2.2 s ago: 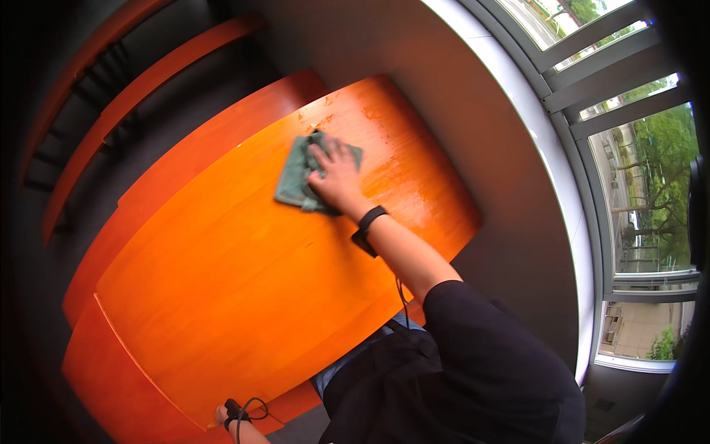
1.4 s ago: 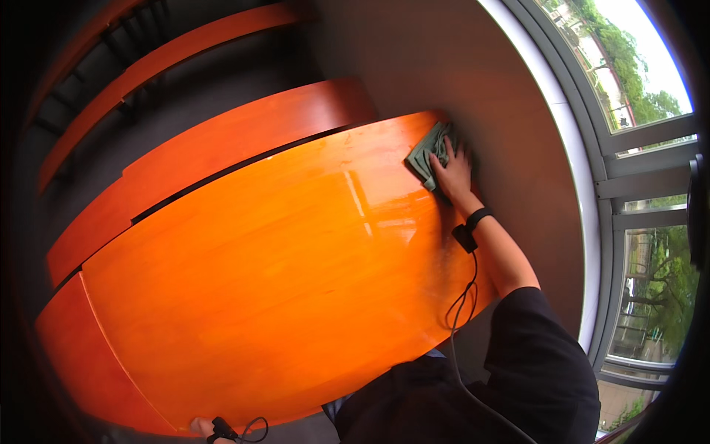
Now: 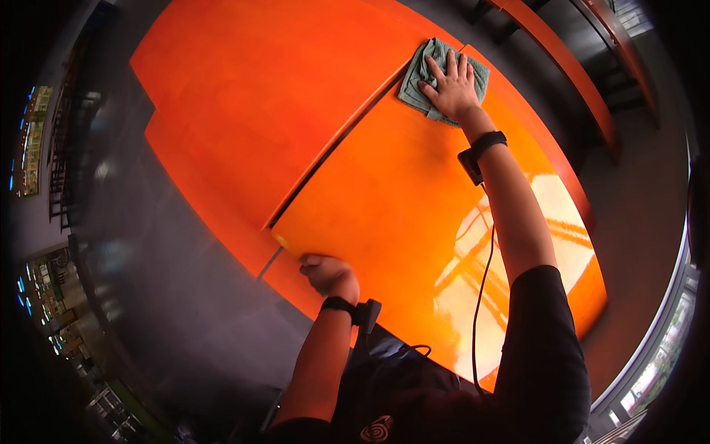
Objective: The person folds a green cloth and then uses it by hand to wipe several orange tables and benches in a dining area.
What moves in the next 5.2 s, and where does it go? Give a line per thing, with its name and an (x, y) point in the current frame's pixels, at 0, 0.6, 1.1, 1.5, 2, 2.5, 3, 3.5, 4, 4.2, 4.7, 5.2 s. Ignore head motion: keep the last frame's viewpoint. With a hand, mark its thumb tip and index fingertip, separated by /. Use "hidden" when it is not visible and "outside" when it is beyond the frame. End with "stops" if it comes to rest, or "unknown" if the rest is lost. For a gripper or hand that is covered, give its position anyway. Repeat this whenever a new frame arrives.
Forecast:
green cloth: (442, 82) (397, 218) (426, 238) (453, 288) (447, 280) (453, 271) (462, 272) (466, 277) (455, 276) (455, 277) (458, 283) (340, 218)
left hand: (302, 259)/(314, 265) (311, 245)/(309, 253) (268, 195)/(272, 201) (267, 174)/(276, 181) (285, 173)/(290, 178) (296, 182)/(298, 192) (281, 170)/(270, 191) (281, 176)/(266, 188) (269, 169)/(257, 181) (267, 167)/(256, 178) (242, 144)/(245, 151) (157, 98)/(160, 102)
right hand: (418, 90)/(428, 63) (375, 249)/(382, 213) (416, 256)/(426, 238) (442, 308)/(456, 292) (449, 300)/(470, 300) (447, 284)/(476, 285) (446, 269)/(470, 272) (450, 275)/(466, 276) (423, 277)/(454, 282) (439, 278)/(456, 274) (440, 283)/(454, 280) (326, 220)/(340, 217)

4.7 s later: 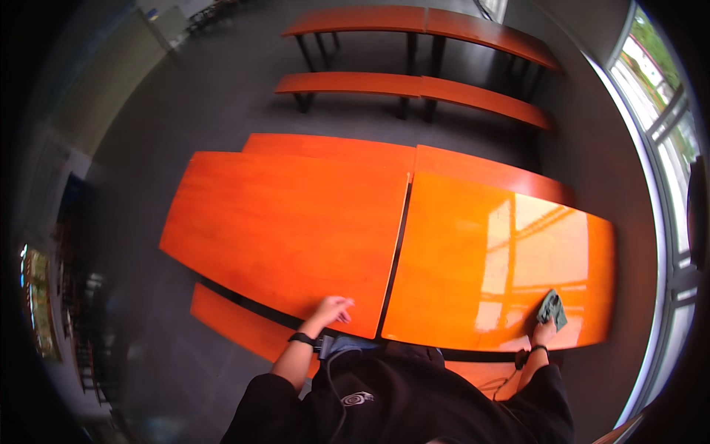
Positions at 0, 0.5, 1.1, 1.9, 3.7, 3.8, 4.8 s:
green cloth: (551, 312) (449, 321) (444, 322) (524, 253) (261, 225) (276, 224) (286, 255)
left hand: (346, 299)/(348, 305) (228, 278)/(231, 283) (222, 307)/(225, 313) (214, 317)/(217, 324) (181, 299)/(186, 300) (180, 297)/(184, 299) (186, 303)/(195, 306)
right hand: (540, 323)/(548, 313) (439, 329)/(448, 321) (420, 332)/(438, 319) (518, 255)/(522, 246) (257, 242)/(255, 229) (272, 243)/(270, 229) (285, 282)/(285, 263)

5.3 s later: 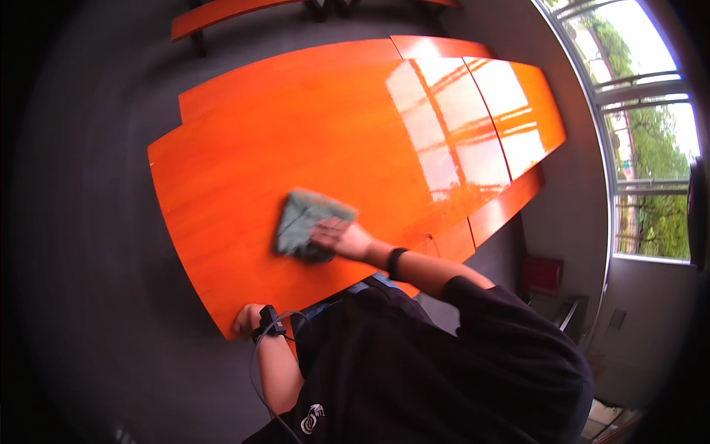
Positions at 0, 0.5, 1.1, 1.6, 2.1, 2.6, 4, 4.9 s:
green cloth: (312, 226) (453, 223) (439, 218) (308, 265) (239, 284) (202, 239) (140, 65) outside
left hand: (237, 322)/(245, 320) (233, 313)/(242, 315) (224, 374)/(229, 364) (202, 381)/(207, 380) (148, 326)/(150, 324) (107, 274)/(110, 276) (72, 130)/(72, 135) (104, 31)/(105, 34)
right hand: (318, 253)/(304, 245) (449, 240)/(446, 221) (428, 223)/(429, 212) (291, 282)/(292, 277) (225, 293)/(226, 288) (190, 229)/(196, 231) (146, 68)/(150, 68) outside

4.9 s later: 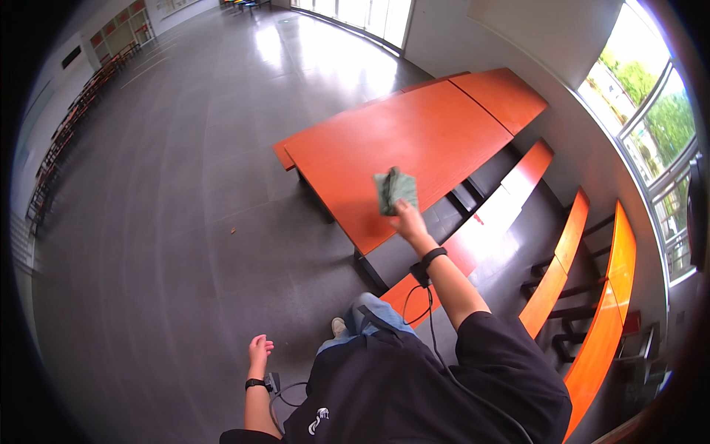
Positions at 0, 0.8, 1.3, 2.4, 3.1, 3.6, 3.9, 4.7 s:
green cloth: (396, 192) (380, 209) (376, 210) hidden (432, 167) (433, 171) (387, 205) (355, 216)
left hand: (262, 338)/(264, 337) (324, 241)/(318, 230) (380, 218)/(378, 203) (371, 230)/(359, 210) (467, 165)/(454, 149) (461, 181)/(450, 159) (413, 205)/(391, 190) (370, 223)/(356, 227)
right hand: (391, 221)/(392, 205) (403, 205)/(401, 194) (448, 182)/(447, 171) (483, 149)/(492, 149) (480, 143)/(480, 139) (469, 158)/(468, 144) (426, 218)/(406, 202) (365, 235)/(351, 219)

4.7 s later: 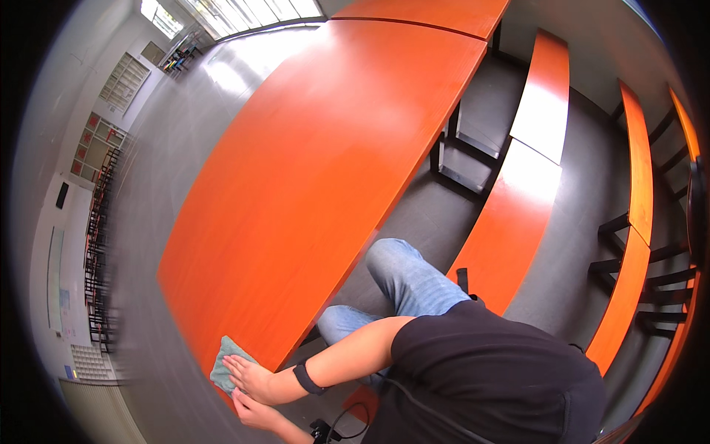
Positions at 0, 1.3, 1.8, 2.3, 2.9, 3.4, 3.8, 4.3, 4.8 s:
green cloth: (234, 367) (403, 121) (436, 85) (452, 43) (428, 41) (361, 107) (268, 234) (249, 275) (245, 297)
left hand: (232, 394)/(233, 389) (307, 301)/(313, 291) (309, 376)/(275, 359) (261, 379)/(233, 370) (250, 396)/(229, 391) (240, 401)/(230, 390) (239, 400)/(230, 389) (269, 377)/(256, 365) (287, 365)/(275, 355)
right hand: (247, 395)/(229, 375) (400, 132)/(415, 102) (429, 101)/(431, 74) (441, 51)/(442, 33) (417, 51)/(410, 38) (346, 128)/(338, 109) (264, 267)/(247, 247) (253, 306)/(237, 293) (252, 320)/(233, 315)

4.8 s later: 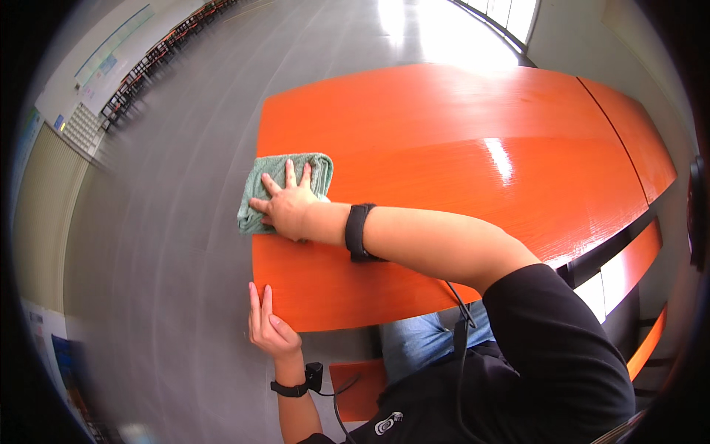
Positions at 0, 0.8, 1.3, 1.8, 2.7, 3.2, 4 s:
green cloth: (285, 193) (418, 119) (581, 129) (603, 138) (419, 164) (280, 123) (488, 65)
left hand: (273, 313)/(266, 287) (278, 310)/(260, 290) (251, 298)/(243, 287) (249, 301)/(236, 300) (284, 299)/(263, 300) (270, 305)/(260, 304) (207, 314)/(196, 300)
right hand: (273, 225)/(254, 200) (416, 123)/(419, 114) (577, 124)/(581, 117) (602, 138)/(602, 127) (434, 191)/(400, 176) (262, 145)/(254, 127) (475, 67)/(478, 49)

